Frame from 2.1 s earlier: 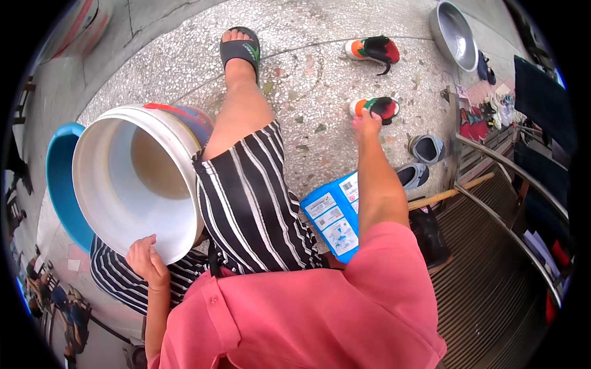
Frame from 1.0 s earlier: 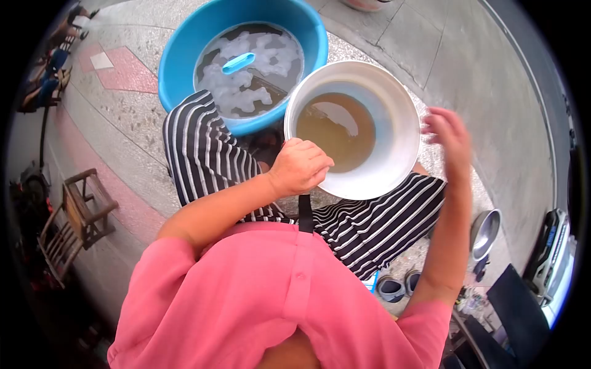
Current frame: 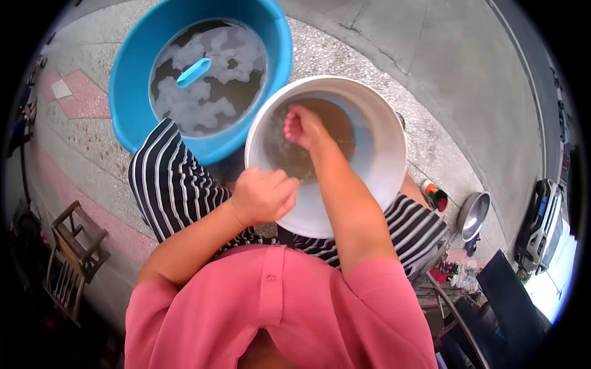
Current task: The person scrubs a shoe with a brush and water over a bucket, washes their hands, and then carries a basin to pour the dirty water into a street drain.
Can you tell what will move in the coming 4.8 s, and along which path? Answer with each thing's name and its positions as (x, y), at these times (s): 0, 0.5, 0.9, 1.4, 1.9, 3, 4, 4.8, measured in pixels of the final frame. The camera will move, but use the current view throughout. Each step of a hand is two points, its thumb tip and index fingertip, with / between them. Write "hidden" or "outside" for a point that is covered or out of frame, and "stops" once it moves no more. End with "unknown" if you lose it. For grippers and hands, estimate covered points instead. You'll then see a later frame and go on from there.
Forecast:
white plastic bucket with blue and red label: (326, 155) (316, 167) stops
left hand: (287, 190)/(293, 185) (312, 123)/(341, 132) (326, 149)/(339, 145) (378, 146)/(392, 130) (322, 194)/(323, 177) (304, 187)/(304, 185) (308, 114)/(320, 118) (344, 194)/(328, 206)
right hand: (291, 108)/(290, 117) (298, 139)/(296, 123) (334, 136)/(321, 136) (362, 175)/(341, 165) (315, 203)/(322, 191) (297, 205)/(288, 209) (329, 125)/(317, 116) (312, 167)/(315, 165)

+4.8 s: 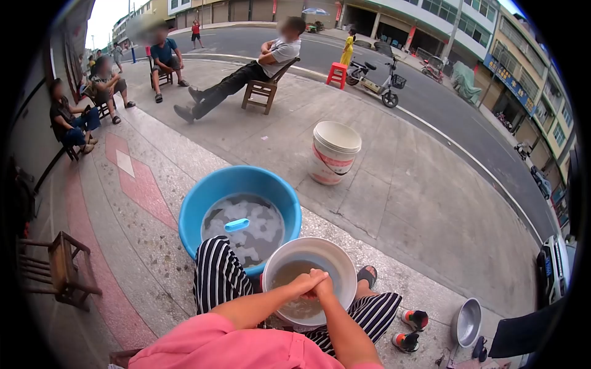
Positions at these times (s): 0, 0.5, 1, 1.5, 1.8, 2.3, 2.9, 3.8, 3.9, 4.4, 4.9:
left hand: (326, 274)/(319, 290) (324, 248)/(334, 262) (347, 228)/(341, 221) (328, 274)/(339, 266) (324, 273)/(336, 259) (286, 290)/(300, 285) (301, 288)/(302, 283) outside outside outside (199, 247)/(195, 236)
right hand: (309, 274)/(311, 277) (331, 255)/(318, 256) (329, 260)/(320, 256) (340, 264)/(320, 259) (348, 261)/(332, 258) (308, 279)/(310, 278) (300, 300)/(303, 299) (298, 307)/(300, 306) stops

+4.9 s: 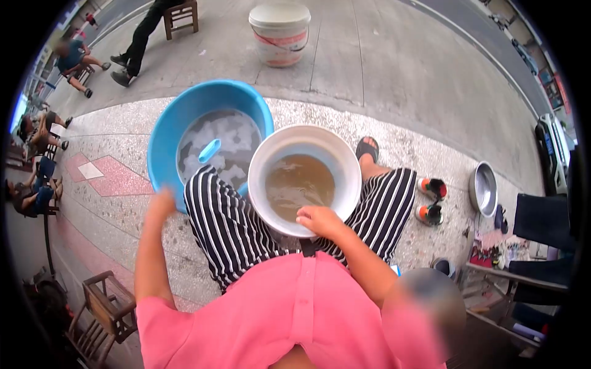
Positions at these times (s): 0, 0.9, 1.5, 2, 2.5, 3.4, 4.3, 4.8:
light blue scrub brush: (210, 150) (210, 150) (210, 150) (215, 175) (201, 122) hidden (300, 190) (285, 183)
left hand: (176, 202)/(168, 192) (201, 188)/(201, 187) (207, 158)/(201, 150) (213, 172)/(216, 180) (197, 129)/(199, 132) (306, 182)/(304, 184) (295, 189)/(288, 190) (284, 181)/(279, 180)
right hand: (299, 220)/(301, 215) (296, 214)/(298, 214) (299, 215)/(298, 212) (300, 217)/(299, 216) (297, 213)/(298, 213) (345, 124)/(345, 121) (340, 124)/(338, 125) (301, 192)/(299, 177)

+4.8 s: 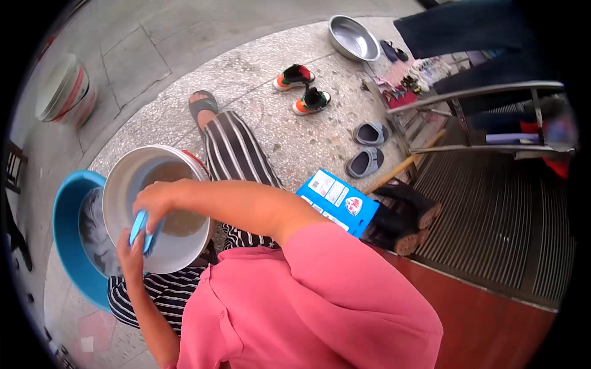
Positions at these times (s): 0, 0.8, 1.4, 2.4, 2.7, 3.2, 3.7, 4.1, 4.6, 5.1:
white plastic bucket with blue and red label: (159, 208) (159, 205) (156, 208) (158, 209) (154, 208) (159, 200) (155, 211) (157, 210) (160, 184) (182, 119)
light blue scrub brush: (143, 231) (158, 219) (141, 202) (347, 189) (326, 258) hidden hidden hidden hidden hidden
left hand: (139, 233)/(137, 237) (116, 243)/(105, 234) (118, 248)/(107, 236) (120, 245)/(109, 235) (118, 245)/(107, 235) (119, 238)/(110, 230) (140, 260)/(141, 251) (147, 267)/(146, 257) (140, 242)/(141, 232) (157, 225)/(155, 218)
right hand: (152, 233)/(143, 219) (157, 206)/(156, 202) (141, 203)/(144, 199) (351, 196)/(345, 195) (325, 258)/(330, 265) (321, 209)/(319, 209) (166, 121)/(173, 106) (183, 158)/(182, 153) (194, 131)/(193, 133) (233, 97)/(234, 96)

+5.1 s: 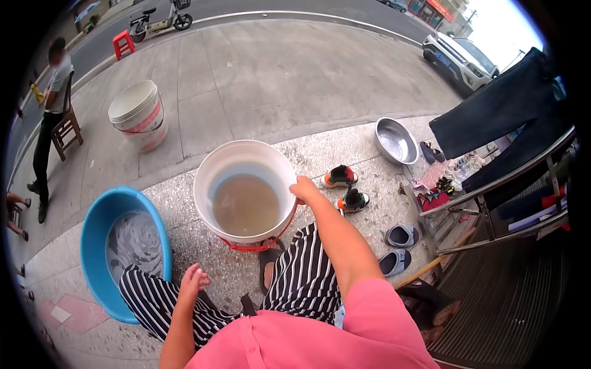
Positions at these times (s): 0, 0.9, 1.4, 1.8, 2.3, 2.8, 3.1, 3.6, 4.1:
white plastic bucket with blue and red label: (247, 194) (297, 194) stops
large blue plastic basin: (127, 252) (127, 252) (127, 252) (127, 252) (131, 264) (138, 251) (134, 254) (121, 271) (129, 250)
left hand: (199, 270)/(197, 265) (222, 282)/(220, 273) (223, 316)/(214, 304) (153, 337)/(149, 329) (143, 323)/(149, 321) (174, 292)/(183, 289) (178, 293)/(184, 292) (113, 296)/(118, 296) (100, 288)/(109, 288)
right hand: (292, 189)/(292, 187) (312, 170)/(315, 157) (209, 226)/(204, 218) (176, 265)/(171, 259) (176, 249)/(177, 247) (189, 246)/(187, 243) (180, 248)/(180, 246) (151, 231)/(158, 229) (158, 182)/(167, 189)

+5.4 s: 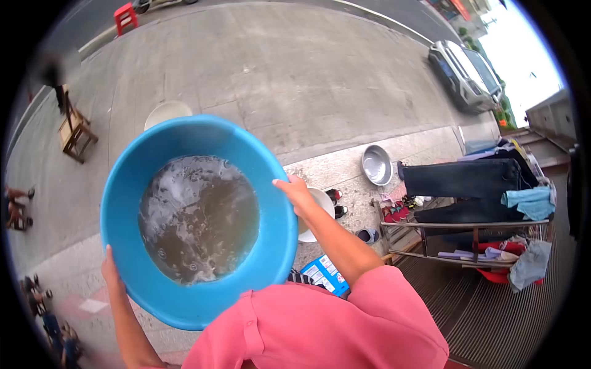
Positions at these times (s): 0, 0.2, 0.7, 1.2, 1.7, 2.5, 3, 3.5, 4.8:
large blue plastic basin: (199, 221) (206, 191) (244, 112) (294, 66) (323, 40) (365, 24) (378, 20) (387, 18) (401, 13)
left hand: (108, 246)/(120, 254) (105, 206)/(116, 214) (168, 68)/(160, 84) (220, 32)/(210, 47) (269, 6)/(259, 15) outside/(322, 3) outside/(346, 1) outside/(357, 2) outside/(385, 1)
right hand: (276, 182)/(274, 182) (290, 160)/(289, 162) (343, 142)/(341, 142) (365, 91)/(362, 95) (375, 64)/(372, 67) (399, 45)/(397, 49) (405, 40)/(404, 42) (410, 33)/(409, 35) (417, 25)/(417, 26)

